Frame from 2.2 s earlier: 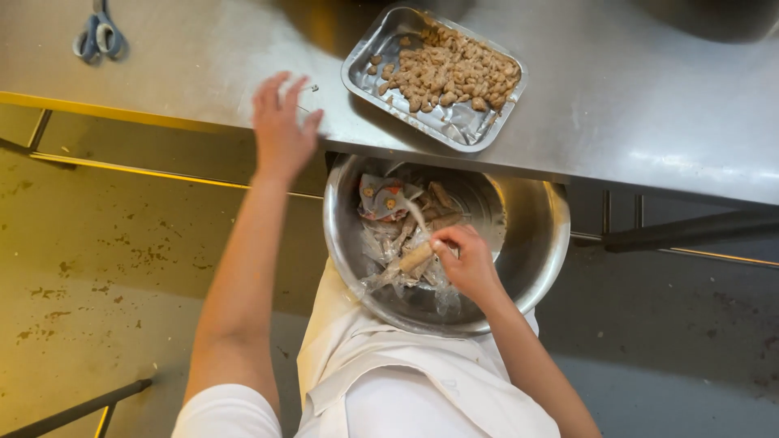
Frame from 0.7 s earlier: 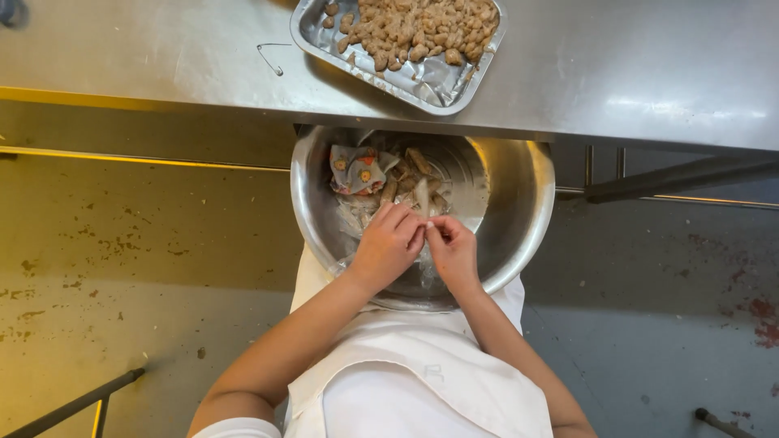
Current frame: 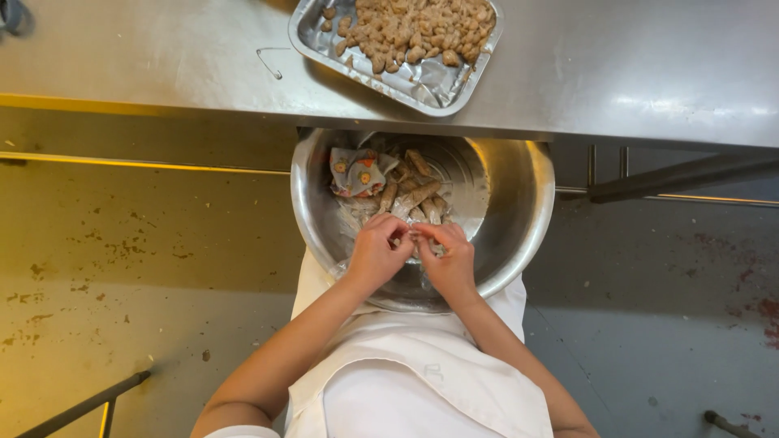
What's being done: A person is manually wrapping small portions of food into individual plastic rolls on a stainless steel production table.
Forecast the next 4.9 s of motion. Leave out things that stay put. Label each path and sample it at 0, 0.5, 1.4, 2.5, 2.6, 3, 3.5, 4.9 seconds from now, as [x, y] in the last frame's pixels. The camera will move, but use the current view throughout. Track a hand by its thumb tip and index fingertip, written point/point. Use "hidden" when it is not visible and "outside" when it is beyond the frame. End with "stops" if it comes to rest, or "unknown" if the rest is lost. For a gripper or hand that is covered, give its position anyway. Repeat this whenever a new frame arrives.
white cloth with orange pattern: [358, 172] [377, 188] [382, 204] stops
plastic-wrapped food roll: [415, 241] [433, 233] hidden hidden hidden hidden hidden hidden
plastic-wrapped food roll: hidden hidden hidden [412, 254] [419, 248] [422, 234] [538, 237] [417, 244]
left hand: [410, 235]/[410, 234] [378, 193]/[381, 179] [357, 155]/[359, 133] [374, 150]/[386, 164] [364, 158]/[373, 144] [412, 236]/[410, 232] [419, 94]/[432, 53] [411, 240]/[413, 235]
right hand: [418, 239]/[415, 230] [435, 212]/[424, 212] [403, 226]/[407, 220] [416, 231]/[405, 236] [420, 226]/[412, 235] [422, 236]/[421, 244] [542, 224]/[524, 230] [422, 237]/[426, 229]

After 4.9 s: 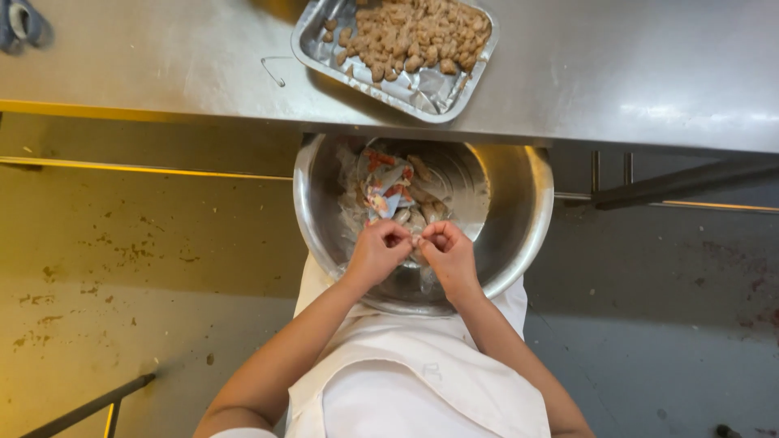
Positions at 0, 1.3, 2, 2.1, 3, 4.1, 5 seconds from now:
white cloth with orange pattern: [386, 184] [388, 188] [340, 186] stops
plastic-wrapped food roll: [415, 245] [394, 223] hidden hidden hidden hidden hidden
plastic-wrapped food roll: hidden hidden hidden hidden [413, 263] [547, 275] [394, 234]
left hand: [410, 241]/[411, 236] [386, 171]/[384, 172] [353, 26]/outside [387, 129]/[398, 81] [383, 156]/[396, 176] [416, 98]/[421, 94] [397, 204]/[400, 210]
right hand: [420, 238]/[424, 230] [408, 203]/[402, 207] [436, 285]/[431, 285] [435, 288]/[430, 280] [415, 229]/[404, 236] [550, 257]/[533, 270] [407, 220]/[405, 217]

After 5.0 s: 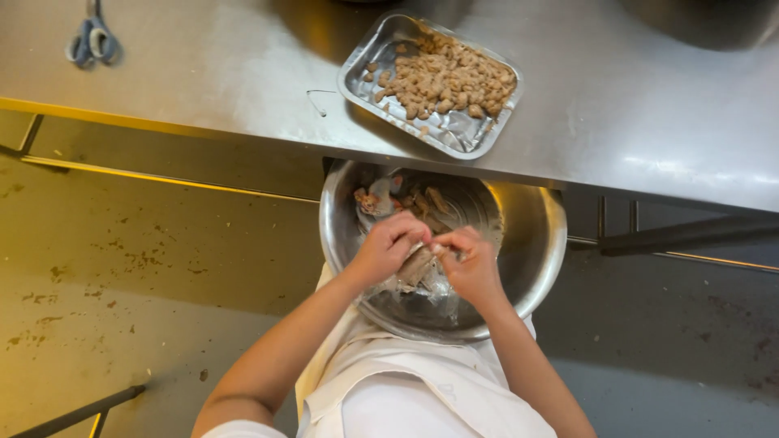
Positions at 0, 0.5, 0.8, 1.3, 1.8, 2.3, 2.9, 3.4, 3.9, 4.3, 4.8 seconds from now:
white cloth with orange pattern: [379, 197] [379, 197] [379, 197] [379, 197] [379, 197] [379, 197] [379, 197] [443, 228] [436, 212] stops
plastic-wrapped food roll: [420, 258] [445, 244] [430, 230] [435, 237] [442, 247] [430, 273] [431, 275] [429, 240] [444, 227] outside hidden
left hand: [426, 229]/[428, 235] [327, 146]/[320, 122] [401, 200]/[417, 195] [352, 134]/[359, 134] [439, 253]/[443, 244] [430, 270]/[432, 265] [418, 235]/[419, 230] [428, 232]/[428, 227] [434, 238]/[421, 199] [400, 46]/outside [470, 222]/[475, 217]
right hand: [432, 246]/[430, 243] [468, 229]/[463, 228] [459, 222]/[455, 220] [460, 234]/[456, 237] [447, 248]/[443, 245] [435, 266]/[442, 259] [433, 259]/[424, 254] [432, 248]/[426, 242] [458, 221]/[450, 212] [456, 305]/[450, 302] [464, 228]/[458, 232]

